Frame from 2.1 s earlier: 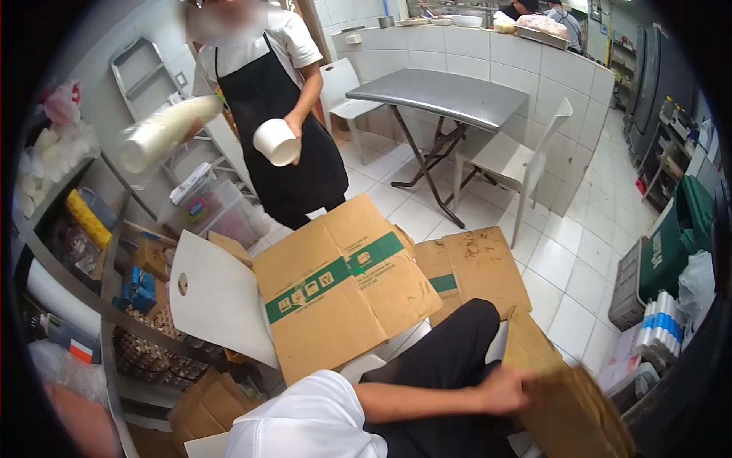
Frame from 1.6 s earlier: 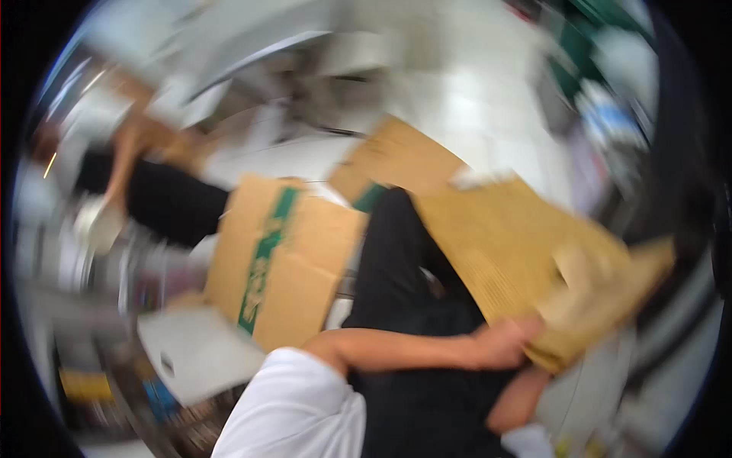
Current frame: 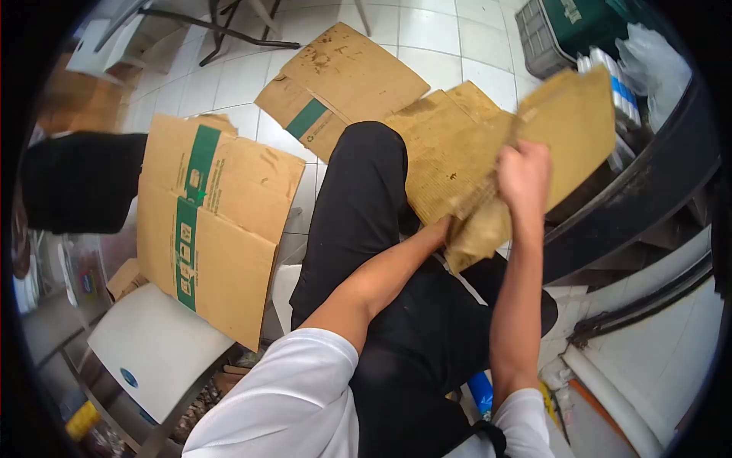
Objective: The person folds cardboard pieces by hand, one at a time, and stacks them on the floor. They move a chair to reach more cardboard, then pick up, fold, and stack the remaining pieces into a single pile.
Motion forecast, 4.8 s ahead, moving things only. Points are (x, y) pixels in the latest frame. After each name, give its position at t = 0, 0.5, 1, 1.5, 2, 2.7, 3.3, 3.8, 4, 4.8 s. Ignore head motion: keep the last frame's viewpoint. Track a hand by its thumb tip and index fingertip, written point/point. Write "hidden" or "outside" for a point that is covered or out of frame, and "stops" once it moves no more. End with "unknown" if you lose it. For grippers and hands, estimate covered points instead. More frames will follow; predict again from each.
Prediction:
yellow-brown flattened cardboard box: (492, 166) (485, 127) (485, 113) (452, 108) (451, 131) (453, 146) (463, 150) (439, 151) (441, 141) (446, 129)
left hand: (472, 221)/(478, 221) (455, 177)/(467, 179) (434, 167)/(427, 160) (414, 157)/(407, 158) (410, 168)/(404, 166) (439, 176)/(427, 178) (455, 205)/(454, 183) (442, 194)/(444, 181) (440, 197)/(440, 178) (393, 122)/(384, 125)
right hand: (510, 154)/(512, 159) (431, 107)/(431, 112) (416, 87)/(415, 92) (458, 101)/(463, 83) (458, 141)/(470, 126) (466, 158)/(477, 149) (469, 167)/(481, 164) (479, 141)/(494, 137) (481, 136)/(494, 131) (455, 161)/(463, 148)

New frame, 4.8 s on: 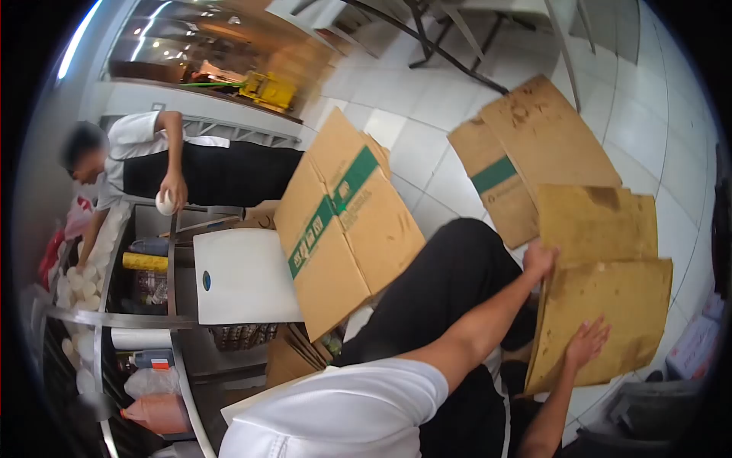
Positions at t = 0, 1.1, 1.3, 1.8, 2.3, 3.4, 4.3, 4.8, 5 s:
yellow-brown flattened cardboard box: (600, 286) (581, 333) (599, 320) (593, 306) (605, 308) (593, 298) (593, 298) (593, 295) (594, 290)
left hand: (555, 248)/(547, 243) (544, 334)/(561, 274) (534, 368)/(570, 318) (539, 323)/(533, 310) (533, 332)/(531, 326) (548, 319)/(542, 294) (547, 321)/(543, 295) (550, 313)/(545, 276) (553, 300)/(545, 273)
right hand: (588, 324)/(605, 315) (530, 335)/(547, 321) (519, 338)/(531, 334) (518, 351)/(535, 334) (521, 348)/(538, 327) (494, 358)/(540, 329) (503, 351)/(539, 324) (508, 349)/(537, 326) (512, 350)/(541, 327)

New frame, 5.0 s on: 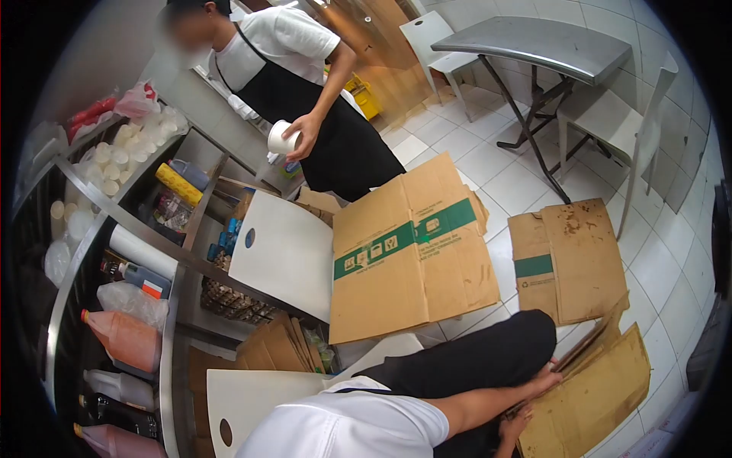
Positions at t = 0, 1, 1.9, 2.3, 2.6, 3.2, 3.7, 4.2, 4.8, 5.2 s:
yellow-brown flattened cardboard box: (587, 381) (588, 390) (580, 411) (576, 414) (582, 404) (593, 405) (580, 416) (556, 437) (542, 453) (554, 443)
left hand: (557, 379)/(556, 357) (564, 361)/(564, 351) (577, 424)/(589, 403) (573, 427)/(586, 407) (575, 429)/(588, 403) (535, 427)/(539, 422) (551, 438)/(566, 430) (565, 445)/(583, 437) outside outside/(562, 456)
right hand: (501, 416)/(531, 403) (506, 422)/(531, 402) (501, 453)/(520, 456) outside outside (533, 428)/(529, 416) (538, 452)/(537, 438) outside outside outside

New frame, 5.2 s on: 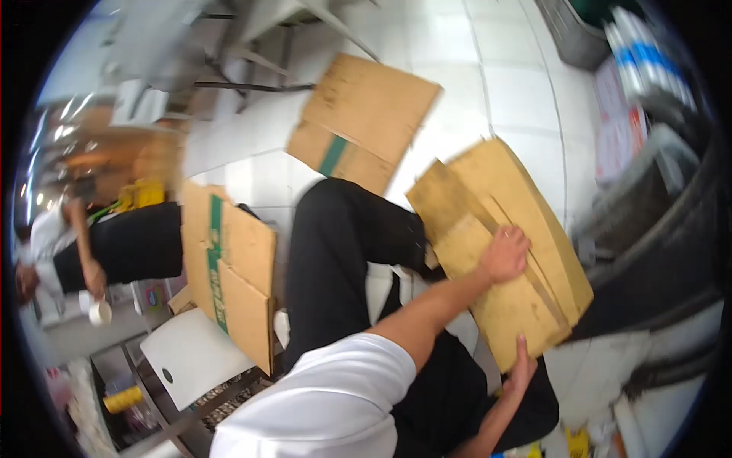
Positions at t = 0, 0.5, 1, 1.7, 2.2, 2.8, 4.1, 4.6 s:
yellow-brown flattened cardboard box: (503, 246) (494, 209) (485, 215) (495, 212) (530, 315) (539, 320) (459, 210) (473, 220)
left hand: (522, 258)/(525, 246) (409, 270)/(407, 248) (311, 298)/(294, 274) (328, 290)/(311, 249) (501, 299)/(514, 260) (530, 307)/(544, 277) (412, 344)/(423, 329) (431, 307)/(451, 280)
right hand: (521, 335)/(523, 334) (517, 286)/(513, 283) (507, 266)/(506, 265) (511, 277)/(512, 266) (537, 410)/(561, 391) (552, 407)/(573, 392) (477, 280)/(484, 268) (482, 284)/(491, 273)

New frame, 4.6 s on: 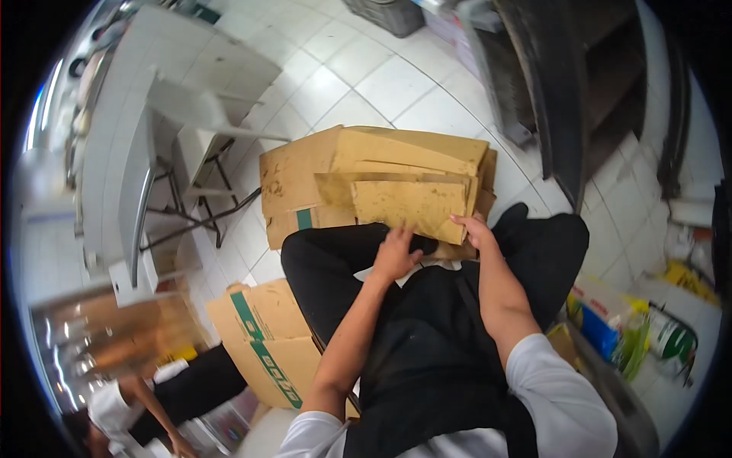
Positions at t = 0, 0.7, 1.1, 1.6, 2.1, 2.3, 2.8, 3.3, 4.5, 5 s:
yellow-brown flattened cardboard box: (409, 183) (411, 173) (397, 187) (394, 187) (402, 180) (396, 178) (387, 188) (389, 186) (414, 181) (419, 183)
left hand: (419, 252)/(415, 223) (412, 211)/(415, 196) (408, 246)/(411, 238) (414, 240)/(417, 234) (422, 222)/(421, 205) (426, 222)/(426, 216) (438, 244)/(436, 248) (441, 235)/(439, 240) (455, 175)/(457, 161) (396, 210)/(381, 204)
right hand: (452, 217)/(457, 207) (481, 216)/(482, 202) (447, 197)/(451, 199) (455, 214)/(457, 210) (470, 217)/(465, 223) (474, 214)/(483, 225) (392, 114)/(393, 116) (397, 167)/(390, 149) (481, 193)/(496, 198) (471, 201)/(481, 204)

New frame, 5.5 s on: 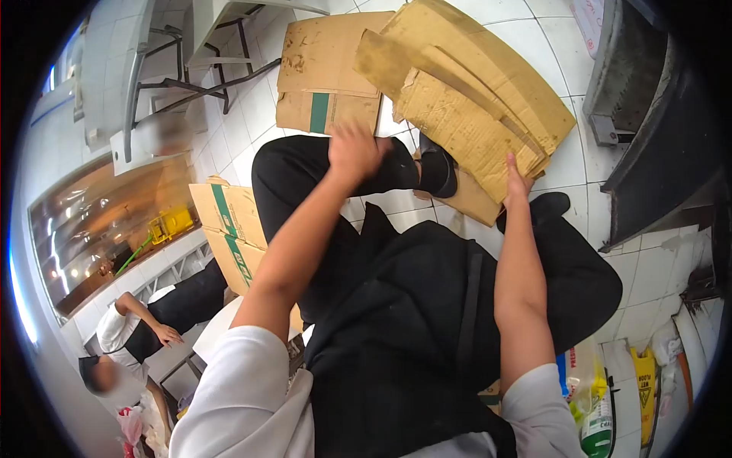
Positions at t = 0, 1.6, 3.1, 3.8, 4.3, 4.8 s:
yellow-brown flattened cardboard box: (471, 97) (457, 98) (465, 109) (458, 116) (473, 129) (470, 113)
left hand: (399, 153)/(379, 133) (419, 181)/(418, 170) (401, 199)/(393, 174) (422, 147)/(427, 148) (426, 164)/(424, 157) (439, 167)/(419, 152)
right hand: (509, 154)/(526, 162) (507, 157)/(496, 157) (530, 150)/(524, 145) (437, 189)/(444, 198) (594, 52)/(599, 39) (489, 124)/(507, 106)

